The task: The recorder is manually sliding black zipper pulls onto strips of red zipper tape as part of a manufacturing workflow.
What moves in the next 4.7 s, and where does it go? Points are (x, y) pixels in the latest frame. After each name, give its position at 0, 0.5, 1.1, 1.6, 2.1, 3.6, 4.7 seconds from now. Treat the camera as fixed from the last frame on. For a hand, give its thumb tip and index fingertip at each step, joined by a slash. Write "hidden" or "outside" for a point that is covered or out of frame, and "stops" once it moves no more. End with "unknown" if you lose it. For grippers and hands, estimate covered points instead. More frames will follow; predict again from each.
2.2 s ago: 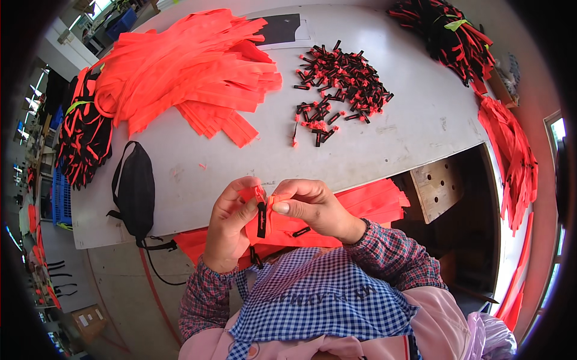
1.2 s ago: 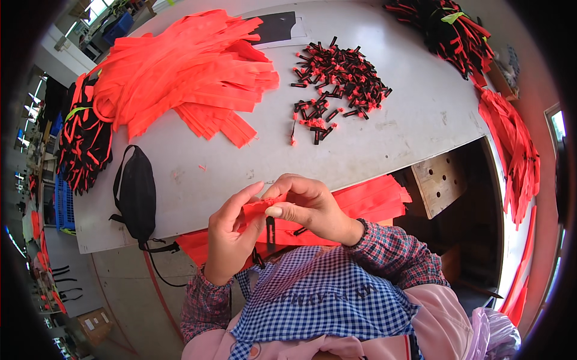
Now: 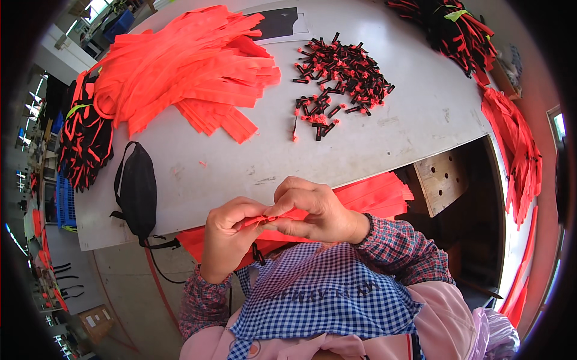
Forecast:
red zipper tape strip: (266, 223) (270, 219) (270, 216) (272, 216) (289, 176) (288, 228) (288, 228)
black zipper pull: (267, 220) (277, 224) (288, 229) (291, 212) (289, 219) (302, 235) (302, 235)
left hand: (266, 220)/(269, 212) (274, 218)/(273, 211) (274, 212)/(272, 207) (274, 208)/(273, 203) (288, 212)/(295, 196) (222, 353)/(287, 359) (218, 74)/(213, 68)
right hand: (275, 230)/(270, 216) (276, 224)/(280, 213) (272, 221)/(277, 210) (278, 201)/(276, 200) (355, 61)/(343, 75) (305, 139)/(294, 131) (289, 169)/(283, 161)

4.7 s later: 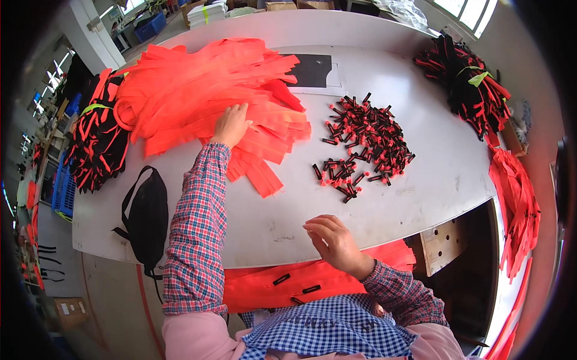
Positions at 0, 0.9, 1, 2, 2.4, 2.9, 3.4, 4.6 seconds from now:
red zipper tape strip: (221, 126) (222, 180) (227, 194) (233, 241) (235, 240) (235, 236) (250, 247) (242, 248)
black zipper pull: hidden hidden hidden (323, 181) (323, 181) (327, 199) (344, 292) (312, 288)
left hand: (249, 117)/(245, 109) (244, 187)/(234, 187) (247, 200)/(238, 200) (293, 266)/(293, 258) (293, 262)/(294, 256) (279, 258)/(278, 250) (299, 265)/(299, 256) (292, 264)/(296, 247)
right hand: (312, 234)/(307, 227) (306, 210)/(303, 194) (307, 206)/(302, 190) (297, 266)/(299, 269) (306, 220)/(310, 222) (326, 195)/(329, 191) (335, 266)/(320, 260) (311, 267)/(305, 267)

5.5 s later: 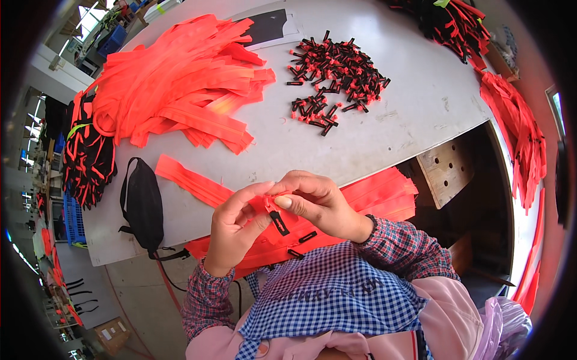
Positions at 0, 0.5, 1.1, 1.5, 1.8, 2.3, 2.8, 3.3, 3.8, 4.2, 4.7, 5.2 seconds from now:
red zipper tape strip: (218, 196) (218, 197) (218, 198) (219, 200) (217, 198) (227, 217) (310, 171) (268, 220) (254, 226) (265, 226) (293, 216) (293, 216)
black zipper pull: (278, 220) (271, 229) (272, 228) (282, 236) (284, 230) (289, 237) (277, 203) (269, 238) (248, 246) (256, 237) (274, 227) (274, 226)
black zipper pull: hidden hidden hidden hidden hidden hidden hidden hidden hidden hidden (300, 114) (284, 190)
left hand: (274, 214)/(269, 185) (270, 226)/(272, 214) (276, 228)/(275, 219) (283, 225)/(278, 218) (278, 221)/(274, 211) (296, 244)/(296, 231) (215, 228)/(208, 215) (183, 195)/(175, 177) (235, 215)/(234, 202) (251, 217)/(250, 209) (241, 206)/(235, 197) (244, 197)/(240, 185)
right hand: (278, 209)/(272, 201) (281, 234)/(277, 219) (283, 236)/(280, 220) (281, 235)/(282, 221) (279, 221)/(284, 213) (293, 157)/(289, 164) (474, 109)/(460, 103) (355, 178)/(356, 163) (247, 211)/(243, 204) (250, 196)/(258, 204) (302, 121)/(304, 115) (278, 179)/(274, 166)

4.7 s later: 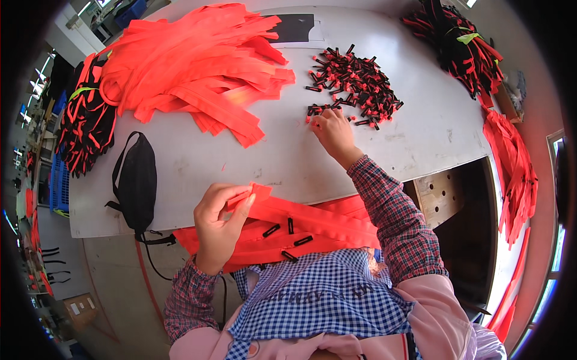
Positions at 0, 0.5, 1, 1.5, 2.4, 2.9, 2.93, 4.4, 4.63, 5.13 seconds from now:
red zipper tape strip: (302, 218) (303, 218) (286, 220) (293, 222) (295, 225) (287, 214) (288, 214) (256, 256) (249, 261) (248, 245)
black zipper pull: (290, 225) (291, 225) (289, 227) (289, 228) (293, 229) hidden hidden (232, 268) (228, 279) (238, 304)
black zipper pull: (314, 120) (298, 191) (283, 207) (282, 211) (240, 208) (243, 226) (245, 227) (249, 223) (247, 218) (235, 249)
left hand: (250, 200)/(246, 190) (257, 191)/(255, 179) (262, 202)/(265, 189) (263, 203)/(262, 183) (267, 215)/(271, 201) (263, 221)/(265, 204) (263, 222)/(265, 205) (280, 213)/(272, 200) (282, 212)/(271, 200) (278, 208)/(278, 190)
right hand: (314, 127)/(317, 122) (296, 179)/(292, 165) (277, 203)/(275, 188) (279, 195)/(272, 184) (278, 211)/(273, 211) (277, 229)/(270, 211) (276, 230)/(270, 211) (291, 200)/(297, 191) (288, 182)/(285, 177) (277, 99)/(265, 96)

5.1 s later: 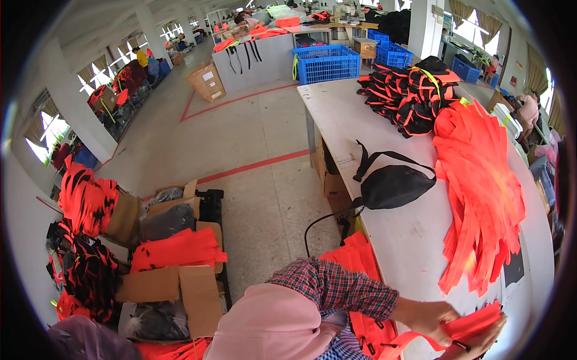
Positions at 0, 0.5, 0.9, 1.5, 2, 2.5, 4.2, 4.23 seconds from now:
red zipper tape strip: (428, 337) (457, 325) (376, 344) (363, 339) stops
black zipper pull: (388, 345) (428, 313) (366, 317) (359, 319) stops
black zipper pull: (460, 345) (433, 322) (369, 325) (362, 326) stops
red zipper tape strip: hidden hidden (472, 256) (478, 262) (483, 258) (480, 304) (470, 309) (470, 310)
left hand: (448, 345)/(451, 338) (444, 321)/(445, 312) (388, 323)/(394, 312) (441, 277)/(450, 276) (460, 273)/(464, 270) (422, 339)/(432, 332) (425, 324)/(431, 320) (425, 325)/(431, 321)

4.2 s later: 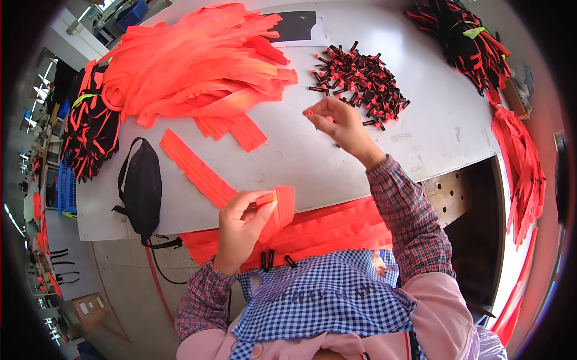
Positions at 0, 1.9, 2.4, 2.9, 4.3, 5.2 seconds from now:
red zipper tape strip: (216, 189) (233, 217) (236, 217) (248, 223) (246, 223) (238, 222)
black zipper pull: (311, 112) (296, 218) (278, 232) (288, 238) (289, 234) (293, 228)
left hand: (271, 205)/(270, 194) (285, 215)/(288, 204) (272, 217)/(279, 197) (280, 224)/(288, 203) (284, 232)/(288, 225) (287, 230)/(289, 223)
right hand: (313, 118)/(315, 116) (305, 214)/(298, 205) (292, 217)/(286, 220) (300, 223)/(292, 226) (299, 246)/(296, 232) (299, 240)/(297, 227)

